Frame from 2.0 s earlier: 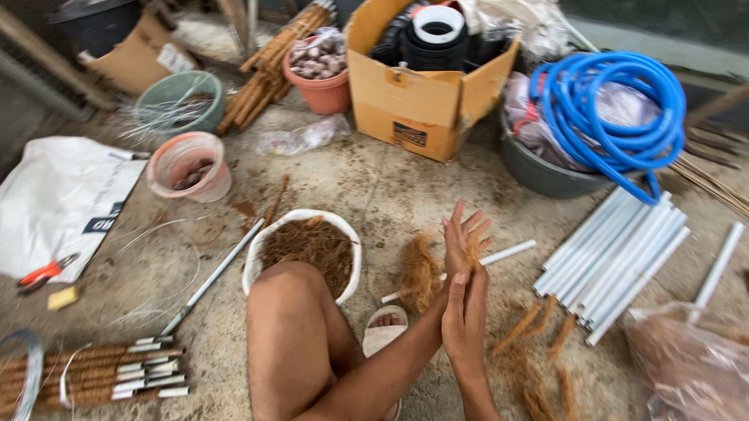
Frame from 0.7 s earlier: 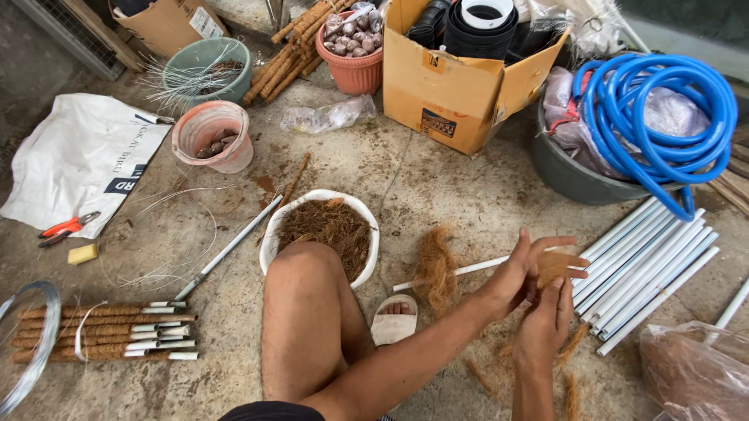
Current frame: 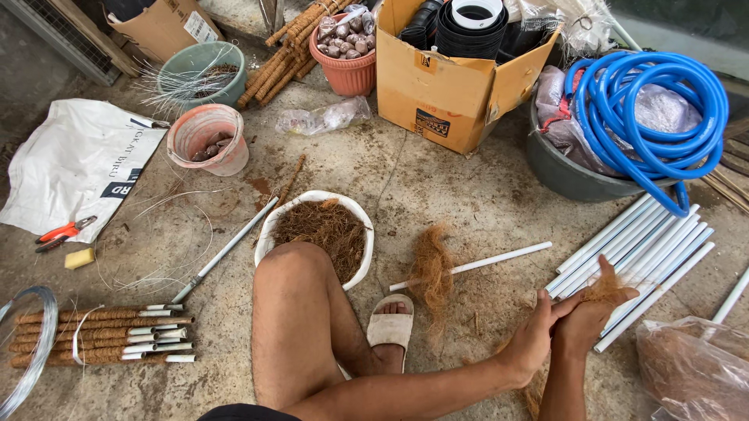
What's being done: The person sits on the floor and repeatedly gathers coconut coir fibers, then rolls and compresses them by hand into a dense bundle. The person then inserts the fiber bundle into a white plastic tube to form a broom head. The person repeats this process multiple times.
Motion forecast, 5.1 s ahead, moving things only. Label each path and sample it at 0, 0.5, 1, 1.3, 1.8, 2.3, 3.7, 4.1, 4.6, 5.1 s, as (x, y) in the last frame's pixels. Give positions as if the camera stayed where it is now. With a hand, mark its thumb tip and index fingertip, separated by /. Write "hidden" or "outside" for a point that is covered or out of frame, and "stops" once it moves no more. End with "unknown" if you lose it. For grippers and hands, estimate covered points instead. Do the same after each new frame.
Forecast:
rolled coir fiber bundle: (604, 289) (548, 283) (506, 241) (521, 251) hidden hidden hidden (547, 294) hidden hidden
left hand: (541, 289)/(581, 299) (522, 279)/(552, 282) (492, 240)/(533, 243) (501, 249)/(536, 242) (548, 301)/(573, 295) (538, 299)/(557, 302) (488, 236)/(513, 233) (540, 260)/(572, 263) (531, 259)/(546, 248) (546, 301)/(562, 307)
right hand: (625, 286)/(600, 261) (574, 281)/(586, 260) (481, 287)/(511, 253) (530, 279)/(522, 269) (600, 284)/(600, 255) (620, 297)/(617, 268) (492, 292)/(496, 288) (538, 297)/(556, 276) (541, 305)/(542, 282) (616, 310)/(623, 281)

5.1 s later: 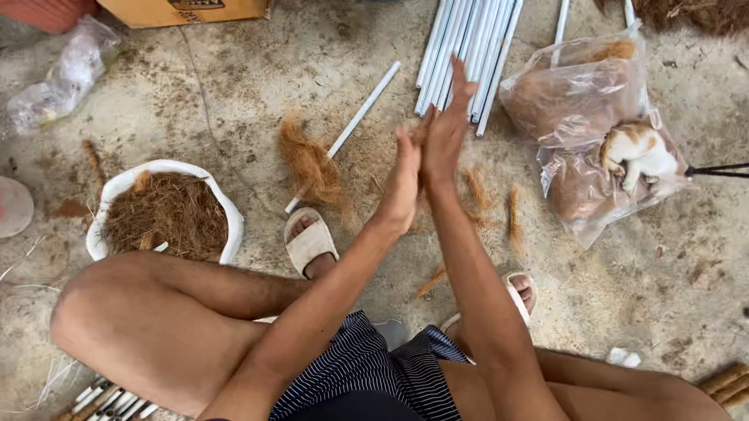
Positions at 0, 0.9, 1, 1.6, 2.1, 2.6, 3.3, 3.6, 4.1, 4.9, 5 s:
rolled coir fiber bundle: hidden hidden hidden (400, 143) (399, 173) (415, 137) hidden hidden hidden (420, 137) (438, 144)
left hand: (394, 131)/(424, 120) (378, 121)/(411, 117) (371, 117)/(408, 112) (386, 116)/(401, 105) (336, 101)/(376, 91) (399, 118)/(418, 113) (366, 101)/(385, 85) (395, 137)/(427, 130) (437, 147)/(450, 133) (352, 102)/(362, 89) (363, 98)/(370, 77)
right hand: (457, 91)/(455, 55) (400, 136)/(394, 93) (395, 136)/(394, 91) (415, 132)/(400, 143) (407, 154)/(406, 162) (419, 130)/(410, 125) (373, 135)/(365, 129) (448, 108)/(444, 78) (498, 95)/(507, 72) (439, 140)/(436, 137) (442, 141)/(439, 129)

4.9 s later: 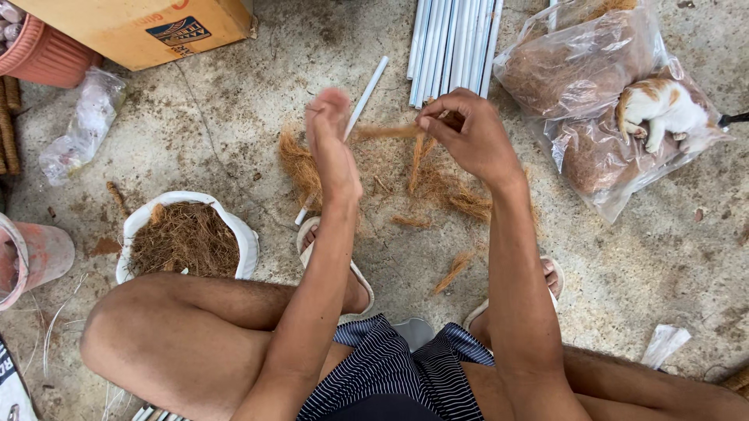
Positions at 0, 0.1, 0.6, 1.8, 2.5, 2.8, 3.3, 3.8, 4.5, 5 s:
rolled coir fiber bundle: (404, 129) (422, 133) (418, 118) (388, 121) (391, 125) (393, 129) (396, 117) (403, 118) (422, 149) (434, 169)
left hand: (329, 103)/(339, 89) (336, 98)/(342, 75) (403, 114)/(415, 120) (364, 108)/(376, 102) (374, 119)/(388, 142) (370, 112)/(390, 147) (381, 112)/(401, 106) (412, 127)/(427, 120) (375, 122)/(391, 83) (391, 129)/(429, 117)
right hand: (423, 129)/(421, 126) (425, 129)/(421, 118) (413, 104)/(412, 102) (382, 123)/(381, 120) (384, 131)/(372, 111) (393, 132)/(387, 121) (396, 129)/(391, 121) (428, 78)/(416, 65) (377, 154)/(379, 106) (464, 82)/(472, 59)

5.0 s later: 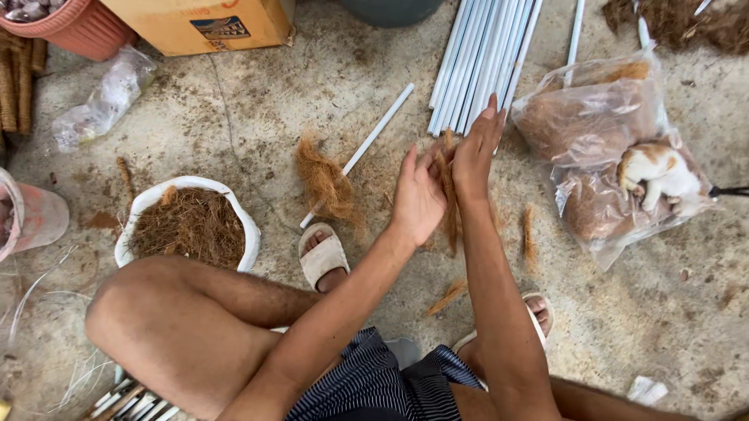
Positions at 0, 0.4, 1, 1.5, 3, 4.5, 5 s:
rolled coir fiber bundle: (446, 187) (444, 160) (403, 207) (438, 183) (384, 133) stops
rolled coir fiber bundle: hidden hidden hidden hidden (324, 119) (345, 126) (388, 118)
loose clump of coir fibers: (324, 180) (324, 180) (324, 180) (320, 172) (334, 179) (316, 164) (316, 164)
left hand: (412, 144)/(448, 138) (423, 154)/(431, 148) (339, 139)/(343, 135) (322, 175)/(294, 177) (315, 108)/(323, 103) (326, 131)/(344, 99) (360, 110)/(397, 114)
right hand: (485, 111)/(492, 91) (465, 131)/(461, 119) (411, 166)/(383, 211) (437, 169)/(446, 158) (371, 155)/(372, 146) (371, 133)/(360, 107) (389, 128)/(384, 104)

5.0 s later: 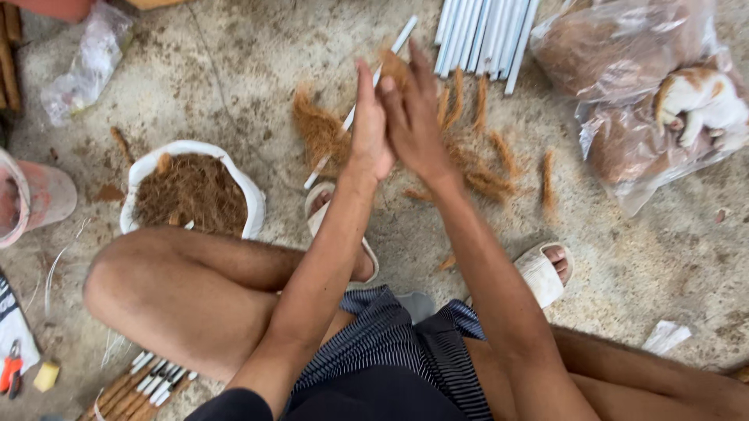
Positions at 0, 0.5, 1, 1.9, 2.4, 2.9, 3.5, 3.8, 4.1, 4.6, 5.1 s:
rolled coir fiber bundle: (394, 70) (390, 65) (387, 83) (370, 79) (430, 59) (419, 83) (398, 80) (387, 77) (411, 65) (399, 66) (393, 73)
left hand: (361, 63)/(405, 64) (392, 75)/(415, 67) (366, 65)/(379, 50) (357, 54)/(378, 50) (305, 47)/(323, 37) (399, 75)/(424, 64) (380, 70)/(405, 42) (363, 59)/(398, 29) (407, 71)/(422, 52) (393, 63)/(399, 69) (388, 66)/(373, 38)
right hand: (396, 82)/(390, 54) (393, 97)/(392, 86) (395, 95)/(397, 91) (386, 96)/(385, 87) (443, 55)/(440, 56) (431, 56)/(432, 59) (406, 85)/(406, 76) (389, 92)/(391, 74) (420, 75)/(425, 64) (416, 74)/(411, 75) (396, 85)/(400, 81)

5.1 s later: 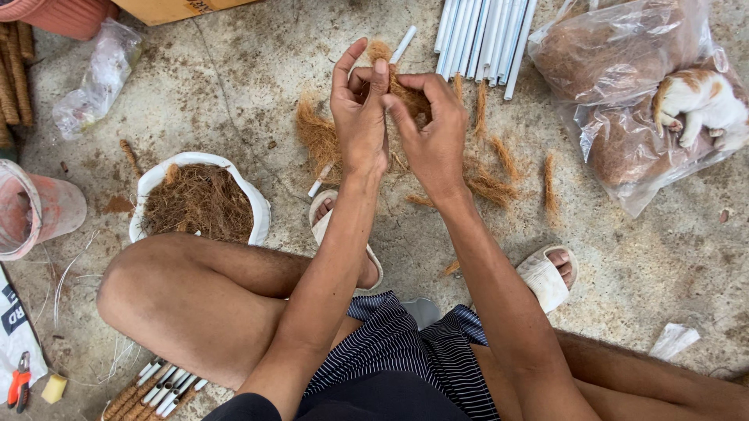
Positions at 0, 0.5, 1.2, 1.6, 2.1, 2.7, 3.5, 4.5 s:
rolled coir fiber bundle: (396, 82) (403, 83) (460, 100) (443, 100) (454, 99) (455, 97) (457, 95) (457, 104)
left hand: (391, 75)/(377, 49) (396, 77)/(409, 75) (423, 108)/(464, 88) (390, 92)/(415, 80) (414, 102)/(443, 89) (370, 94)/(401, 63) (430, 108)/(449, 94) (441, 110)/(461, 95)
right hand: (399, 93)/(402, 89) (419, 89)/(419, 94) (490, 61)/(470, 32) (469, 69)/(476, 22) (487, 66)/(475, 31) (403, 119)/(393, 63) (483, 62)/(473, 32) (500, 51)/(518, 19)

